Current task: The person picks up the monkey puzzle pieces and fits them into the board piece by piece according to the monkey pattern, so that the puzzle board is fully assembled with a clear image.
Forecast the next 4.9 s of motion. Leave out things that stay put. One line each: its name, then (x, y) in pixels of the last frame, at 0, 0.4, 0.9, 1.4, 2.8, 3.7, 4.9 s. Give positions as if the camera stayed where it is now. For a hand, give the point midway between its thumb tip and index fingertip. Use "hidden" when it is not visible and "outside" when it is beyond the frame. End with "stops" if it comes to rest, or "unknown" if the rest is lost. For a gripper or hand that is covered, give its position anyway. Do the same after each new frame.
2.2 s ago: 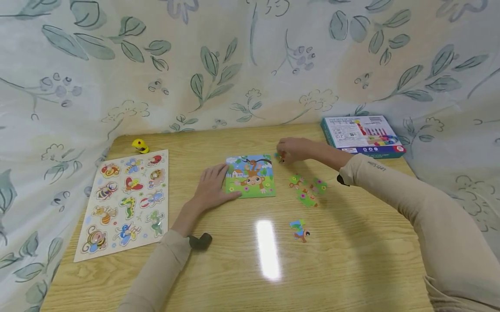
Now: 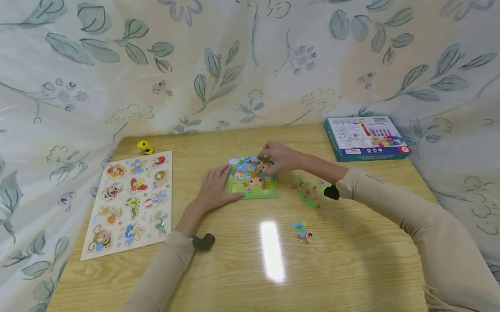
jigsaw piece with brown monkey face: (266, 162) (257, 175) stops
right hand: (263, 165) (254, 181) (251, 181) (252, 182) (254, 183) (323, 191) (323, 190)

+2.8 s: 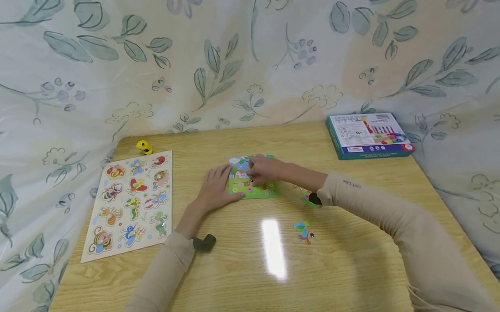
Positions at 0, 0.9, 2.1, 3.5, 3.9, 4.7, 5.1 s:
right hand: (254, 183) (325, 190) (325, 190) (328, 191) (329, 190) (327, 189) (324, 189)

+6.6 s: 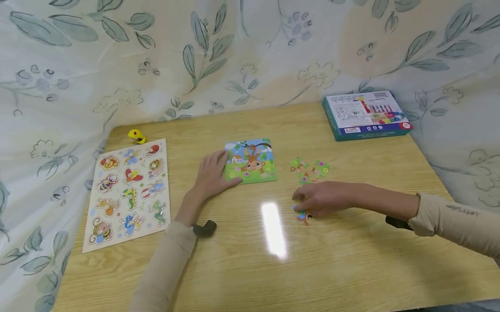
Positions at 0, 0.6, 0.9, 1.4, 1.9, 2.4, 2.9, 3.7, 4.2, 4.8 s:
blue jigsaw piece with monkey eye: (303, 215) (293, 206) (291, 203) (291, 202) (293, 205) (292, 205) (271, 166) (265, 161) (265, 161) (260, 162)
right hand: (305, 214) (297, 206) (295, 204) (301, 203) (302, 209) (298, 208) (274, 171) (264, 163) (263, 165) (260, 165)

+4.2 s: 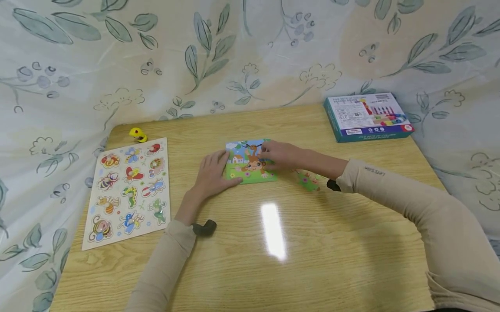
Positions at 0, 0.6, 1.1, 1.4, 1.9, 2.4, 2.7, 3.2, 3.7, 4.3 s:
right hand: (264, 166) (260, 166) (260, 166) (262, 164) (292, 169) (328, 176) (330, 177) (324, 175) stops

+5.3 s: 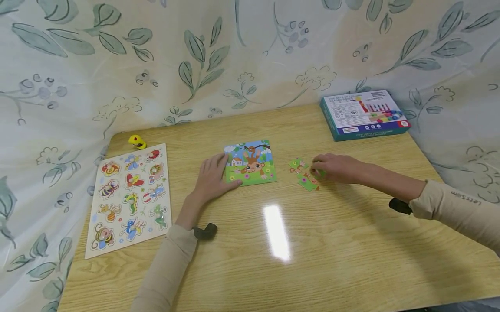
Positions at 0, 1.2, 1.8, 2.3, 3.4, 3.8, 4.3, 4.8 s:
green corner jigsaw piece with two flowers: (319, 172) (321, 167) (270, 164) (239, 172) (229, 176) stops
right hand: (322, 175) (324, 170) (276, 160) (243, 171) (235, 179) (235, 177) (239, 178) (240, 181)

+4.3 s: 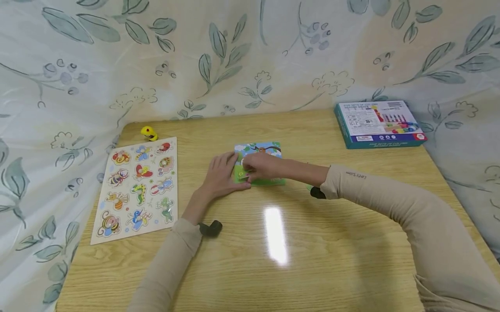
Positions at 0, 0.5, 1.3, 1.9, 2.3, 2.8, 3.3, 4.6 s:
green edge jigsaw piece with pink flower: (318, 188) (318, 188) (318, 188) (318, 188) (318, 188) (316, 187) (312, 186) (256, 177)
right hand: (250, 178) (252, 181) (250, 181) (308, 181) (328, 187) (320, 192) (315, 189) (261, 175)

